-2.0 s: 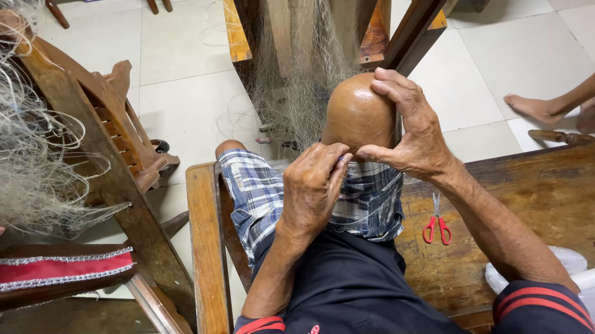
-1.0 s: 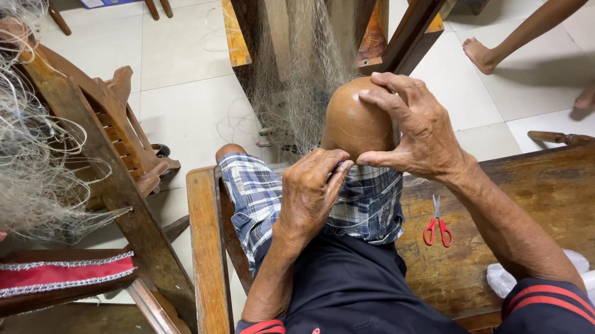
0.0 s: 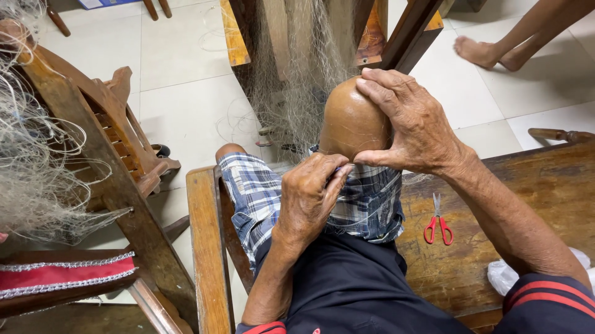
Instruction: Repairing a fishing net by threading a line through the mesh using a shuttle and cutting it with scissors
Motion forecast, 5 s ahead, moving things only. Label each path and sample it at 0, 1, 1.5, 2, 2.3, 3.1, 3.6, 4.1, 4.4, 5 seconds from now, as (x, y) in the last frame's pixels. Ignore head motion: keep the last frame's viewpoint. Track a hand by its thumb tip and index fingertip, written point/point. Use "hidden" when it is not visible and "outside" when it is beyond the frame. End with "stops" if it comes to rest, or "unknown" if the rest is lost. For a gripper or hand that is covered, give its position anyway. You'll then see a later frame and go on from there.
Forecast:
blue netting shuttle: (337, 170) (332, 187) (330, 191) (328, 192) (329, 189) (329, 189) (329, 190) stops
left hand: (348, 167)/(347, 164) (351, 181)/(349, 174) (349, 184)/(348, 179) (347, 186)/(345, 181) (345, 183)/(344, 180) (346, 182)/(345, 179) (344, 182)/(346, 181) stops
right hand: (353, 158)/(360, 83) (351, 158)/(359, 78) (351, 159)/(359, 79) (352, 157)/(359, 79) (352, 158)/(360, 76) (371, 158)/(365, 104) (378, 142)/(368, 102) (380, 138)/(368, 102) (374, 138)/(368, 101) (370, 133)/(366, 101)

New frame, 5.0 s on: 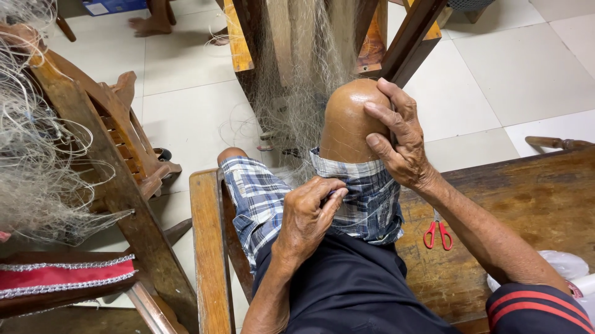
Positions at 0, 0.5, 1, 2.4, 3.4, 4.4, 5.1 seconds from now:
blue netting shuttle: (329, 196) (331, 201) (333, 196) (428, 259) (429, 157) (383, 135) (374, 141)
left hand: (344, 188)/(346, 187) (349, 192)/(351, 194) (351, 186)/(355, 185) (366, 177)/(389, 173) (368, 172)/(368, 173) (368, 174)/(371, 179) (350, 162)/(354, 170)
right hand: (370, 136)/(366, 106) (364, 132)/(363, 104) (362, 128)/(363, 99) (423, 259)/(406, 247) (417, 156)/(416, 146) (393, 125)/(387, 125) (385, 133)/(377, 128)

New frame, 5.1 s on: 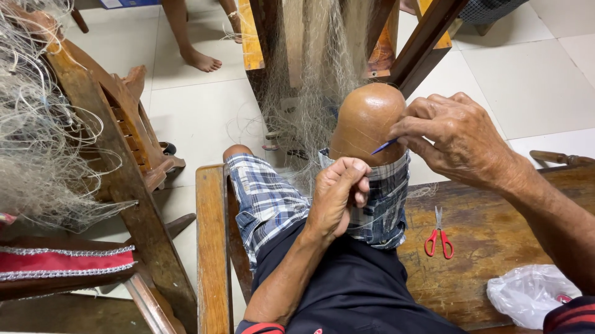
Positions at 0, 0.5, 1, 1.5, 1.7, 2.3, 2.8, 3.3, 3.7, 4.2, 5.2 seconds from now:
blue netting shuttle: (388, 145) (383, 149) (391, 145) (389, 146) (374, 155) (321, 193) (329, 195) (346, 232) (353, 228) (358, 226) (352, 226)
left hand: (363, 164)/(367, 172) (359, 153)/(362, 161) (362, 161)/(380, 148) (373, 156)/(372, 146) (352, 172)/(353, 157) (306, 201)/(301, 194) (312, 187)/(309, 186) (327, 218)/(315, 208) (347, 204)/(340, 164) (356, 198)/(359, 172) (367, 202)/(372, 207)
right hand: (400, 137)/(391, 131) (394, 140)/(385, 136) (390, 145)/(391, 131) (390, 148)/(381, 132) (411, 140)/(381, 125) (381, 172)/(399, 125) (382, 171)/(399, 116) (380, 165)/(401, 115) (394, 165)/(401, 114) (410, 153)/(373, 132) (400, 159)/(373, 123)

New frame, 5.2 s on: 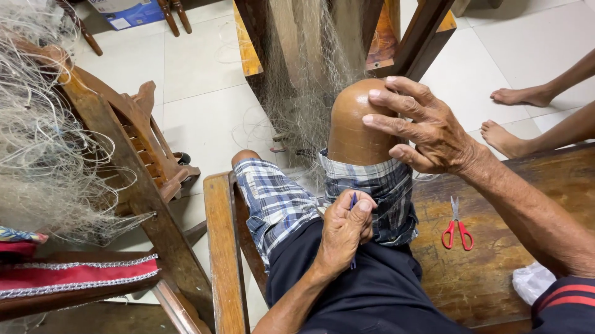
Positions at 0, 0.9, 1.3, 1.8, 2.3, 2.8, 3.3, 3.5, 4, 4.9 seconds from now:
blue netting shuttle: (354, 225) (355, 202) (352, 205) (351, 215) (343, 218) (345, 219) (340, 211) (348, 217) (345, 218) (325, 219)
left hand: (368, 200)/(374, 205) (369, 196)/(373, 204) (367, 200)/(371, 208) (368, 208)/(373, 215) (358, 211)/(366, 211) (361, 212)/(367, 211) (363, 206)/(361, 196) (370, 213)/(371, 218) (365, 210)/(367, 217) (342, 209)/(345, 214)
right hand: (393, 155)/(364, 121) (397, 166)/(383, 126) (382, 163)/(356, 142) (374, 162)/(359, 139) (372, 157)/(357, 137) (373, 154)/(356, 138) (373, 157)/(356, 137) (373, 156)/(356, 137) (378, 158)/(359, 135) (381, 167)/(371, 122)

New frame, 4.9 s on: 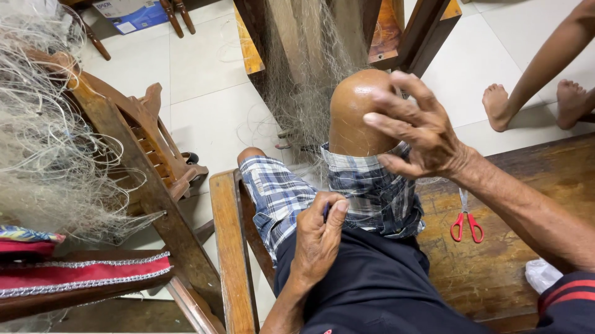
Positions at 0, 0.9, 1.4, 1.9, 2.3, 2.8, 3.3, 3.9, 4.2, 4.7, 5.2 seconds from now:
red-handled scissors: (466, 217) (466, 217) (466, 217) (466, 217) (466, 217) (465, 210) (458, 220) (459, 222) (461, 199) (528, 136) (437, 155)
blue netting shuttle: (326, 213) (338, 218) (341, 220) (340, 221) (320, 214) (325, 215) (318, 211) (300, 195) (286, 186) (278, 189) (278, 194)
left hand: (343, 203)/(347, 208) (357, 213)/(359, 215) (359, 215)/(359, 220) (358, 216)/(359, 218) (337, 209)/(339, 213) (342, 209)/(344, 213) (337, 203)/(340, 208) (319, 185)/(324, 191) (305, 175)/(309, 182) (295, 180)/(300, 187) (296, 184)/(302, 188)
right hand: (381, 160)/(369, 115) (368, 152)/(358, 153) (368, 148)/(362, 153) (369, 146)/(364, 152) (477, 173)/(443, 159) (443, 219)/(474, 210) (447, 229)/(471, 226) (455, 233)/(469, 234) (455, 203)/(452, 201) (545, 145)/(513, 129) (455, 167)/(438, 127)

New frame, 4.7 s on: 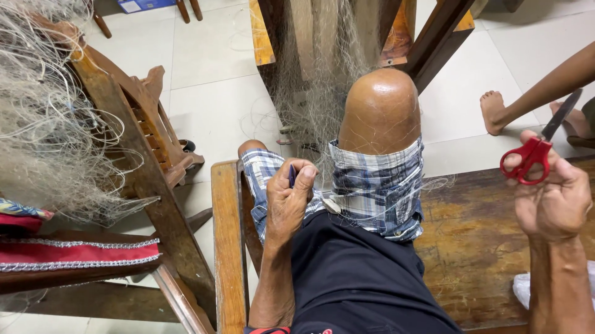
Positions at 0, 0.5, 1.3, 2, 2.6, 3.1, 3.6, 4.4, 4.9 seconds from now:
red-handled scissors: (541, 144) (458, 153) (404, 152) (424, 142) (440, 152) (424, 148) (415, 147) stops
blue netting shuttle: (292, 176) (294, 180) (295, 184) (269, 187) (347, 164) (347, 156) (348, 152) stops
left hand: (311, 168)/(314, 176) (313, 171)/(317, 176) (317, 174)/(321, 179) (290, 175)/(296, 177) (373, 157)/(374, 152) (372, 149)/(377, 151) (372, 146)/(378, 150) (372, 146)/(378, 149) (377, 150)/(382, 148)
right hand: (555, 155)/(524, 138) (470, 168)/(457, 127) (419, 158)/(436, 123) (455, 147)/(450, 111) (443, 157)/(461, 129) (426, 154)/(440, 127) (421, 154)/(431, 126) (427, 150)/(432, 133) (425, 151)/(424, 139)

